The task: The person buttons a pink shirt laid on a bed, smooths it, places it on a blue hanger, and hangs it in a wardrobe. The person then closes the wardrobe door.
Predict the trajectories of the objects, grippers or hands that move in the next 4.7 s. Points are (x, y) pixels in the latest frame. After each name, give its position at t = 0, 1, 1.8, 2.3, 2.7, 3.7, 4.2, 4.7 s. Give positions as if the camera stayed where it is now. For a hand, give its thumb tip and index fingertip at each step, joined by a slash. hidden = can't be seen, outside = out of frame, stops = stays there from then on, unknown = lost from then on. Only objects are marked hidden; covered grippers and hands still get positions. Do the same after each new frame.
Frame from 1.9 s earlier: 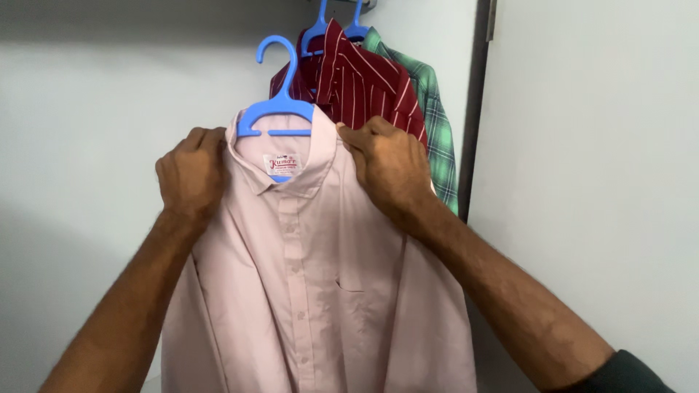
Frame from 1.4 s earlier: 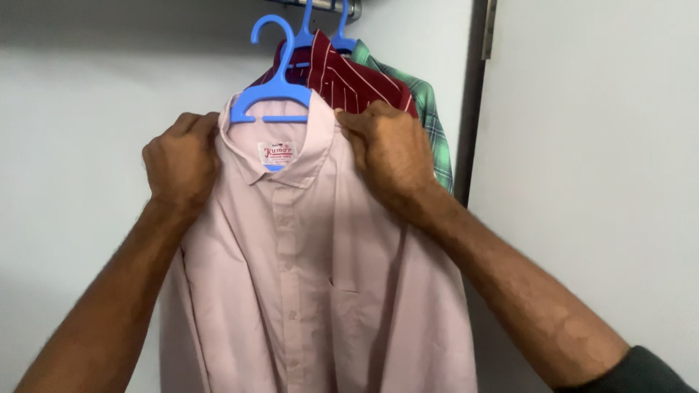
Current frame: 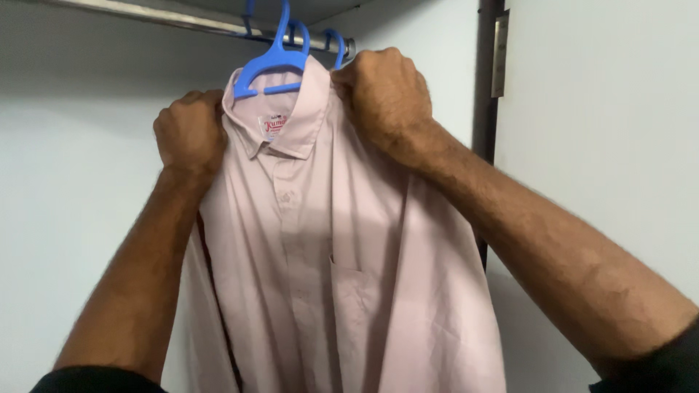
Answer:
pink shirt on blue hanger: (333, 251) (317, 259) (292, 248) (275, 250) (244, 246) (251, 247) (251, 245) (249, 250)
left hand: (216, 107)/(222, 98) (207, 129)/(205, 119) (156, 151)/(155, 132) (146, 154)/(144, 156) (90, 144)/(92, 140) (108, 155)/(111, 147) (119, 162)/(97, 154) (166, 204)/(123, 168)
right hand: (345, 81)/(340, 77) (316, 114)/(315, 103) (310, 113)/(339, 115) (316, 117)/(354, 139) (285, 107)/(319, 139) (267, 125)/(282, 134) (267, 154)/(293, 123) (243, 198)/(249, 112)

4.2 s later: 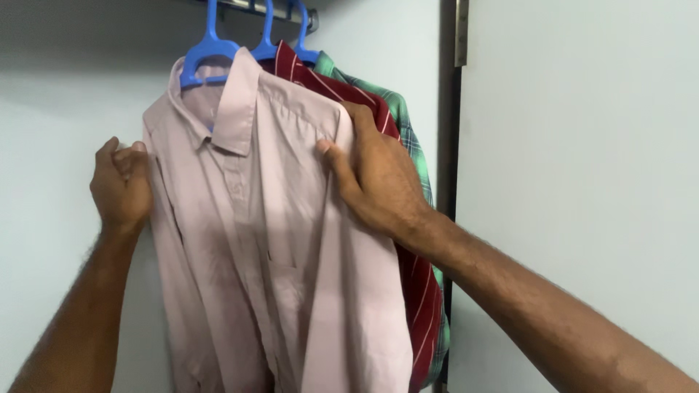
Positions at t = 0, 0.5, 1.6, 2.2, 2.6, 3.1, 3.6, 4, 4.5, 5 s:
pink shirt on blue hanger: (273, 235) (280, 245) (323, 312) stops
wardrobe door with black squares: (579, 196) (579, 196) (579, 196) (579, 196) (579, 196) (579, 196) (579, 196) (579, 196) (579, 196) outside
left hand: (141, 149)/(114, 140) (194, 194)/(148, 156) (195, 382)/(134, 331) outside outside outside unknown
right hand: (325, 147)/(345, 115) (299, 191)/(318, 104) (319, 336)/(322, 262) outside/(379, 390) outside outside outside outside outside outside

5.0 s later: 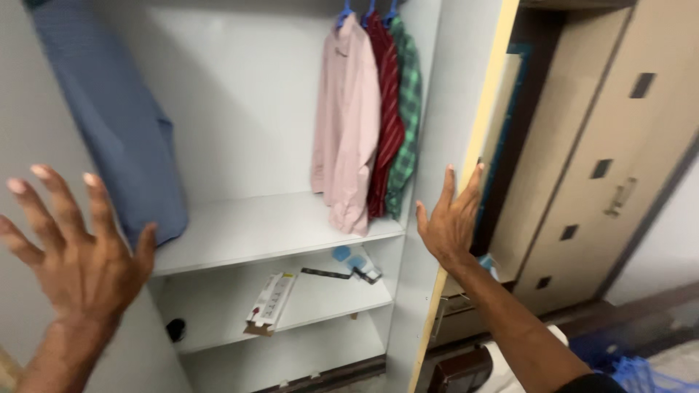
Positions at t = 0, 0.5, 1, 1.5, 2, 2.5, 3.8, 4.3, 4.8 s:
wardrobe door with black squares: (446, 191) (421, 194) (405, 190) (406, 187) (409, 167) (373, 155) (360, 149) (359, 155) (351, 160)
plain light wood wardrobe door: (66, 229) (27, 251) (39, 245) (137, 209) (207, 161) (192, 142) (186, 128) (201, 130) (201, 130)
left hand: (149, 231)/(91, 178) outside (42, 286)/outside (215, 263)/(175, 217) (293, 220)/(270, 180) (291, 197)/(274, 165) (311, 187)/(306, 161) (323, 202)/(312, 163) (333, 195)/(316, 158)
right hand: (418, 204)/(452, 167) (408, 218)/(433, 177) (379, 220)/(405, 176) (369, 237)/(395, 196) (358, 244)/(386, 199) (312, 229)/(339, 190) (281, 227)/(307, 191) (292, 235)/(315, 200) (360, 263)/(389, 237)

